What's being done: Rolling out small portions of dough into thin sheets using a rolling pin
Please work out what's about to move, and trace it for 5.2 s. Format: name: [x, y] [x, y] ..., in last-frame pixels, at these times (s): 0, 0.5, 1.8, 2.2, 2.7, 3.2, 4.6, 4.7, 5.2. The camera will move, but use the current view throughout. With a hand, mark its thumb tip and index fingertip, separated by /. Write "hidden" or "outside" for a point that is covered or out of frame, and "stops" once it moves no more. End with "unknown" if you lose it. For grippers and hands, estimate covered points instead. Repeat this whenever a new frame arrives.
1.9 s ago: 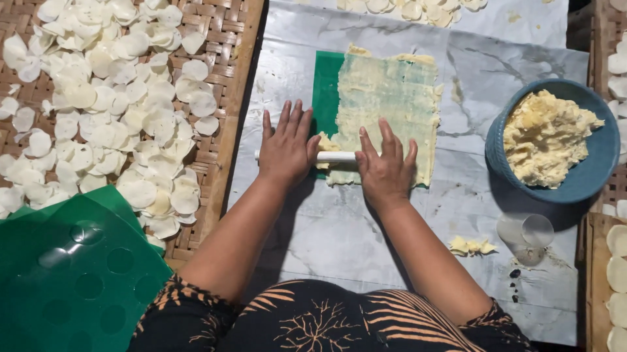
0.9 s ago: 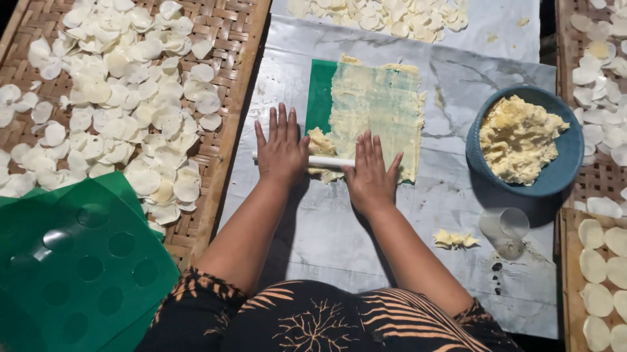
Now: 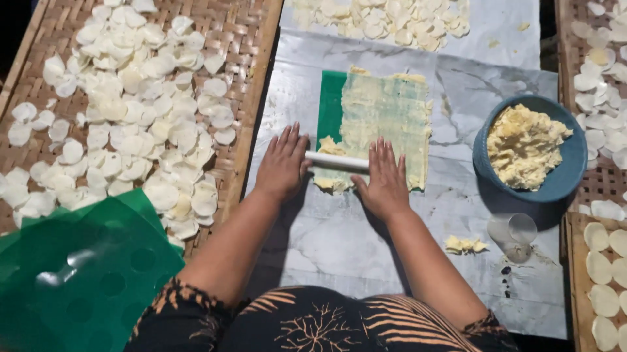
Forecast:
white rolling pin: [335, 160] [335, 156] [332, 141] [319, 160] [333, 132] [336, 139] [333, 176] [334, 179] [359, 124]
left hand: [311, 162]/[307, 139] [317, 142]/[303, 119] [319, 117]/[303, 95] [323, 172]/[320, 144] [317, 109]/[310, 90] [316, 126]/[309, 106] [307, 176]/[298, 149] [305, 178]/[300, 154] [347, 197]/[343, 166]
right hand: [353, 176]/[372, 147] [347, 161]/[372, 135] [347, 139]/[371, 117] [363, 179]/[358, 163] [368, 145]/[364, 129] [352, 158]/[367, 132] [362, 186]/[367, 161] [364, 194]/[365, 176] [393, 152]/[391, 130]

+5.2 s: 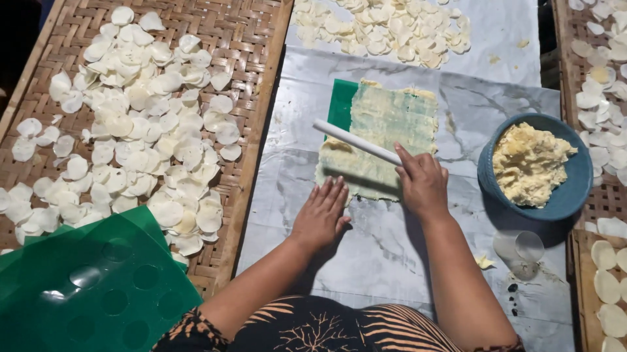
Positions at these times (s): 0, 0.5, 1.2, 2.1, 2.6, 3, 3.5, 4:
white rolling pin: [362, 145] [340, 143] [343, 144] [354, 167] [346, 137] [340, 153] [342, 125] [342, 129]
left hand: [351, 217]/[347, 186] [324, 144]/[320, 119] [325, 118]/[314, 99] [317, 168]/[314, 141] [331, 103]/[317, 83] [317, 150]/[321, 137] [324, 118]/[326, 100] [312, 126]/[322, 117]
right hand: [396, 172]/[394, 150] [367, 158]/[362, 142] [354, 139]/[367, 122] [350, 185]/[368, 155] [353, 120]/[376, 102] [361, 163]/[360, 148] [366, 140]/[359, 124] [372, 142]/[363, 128]

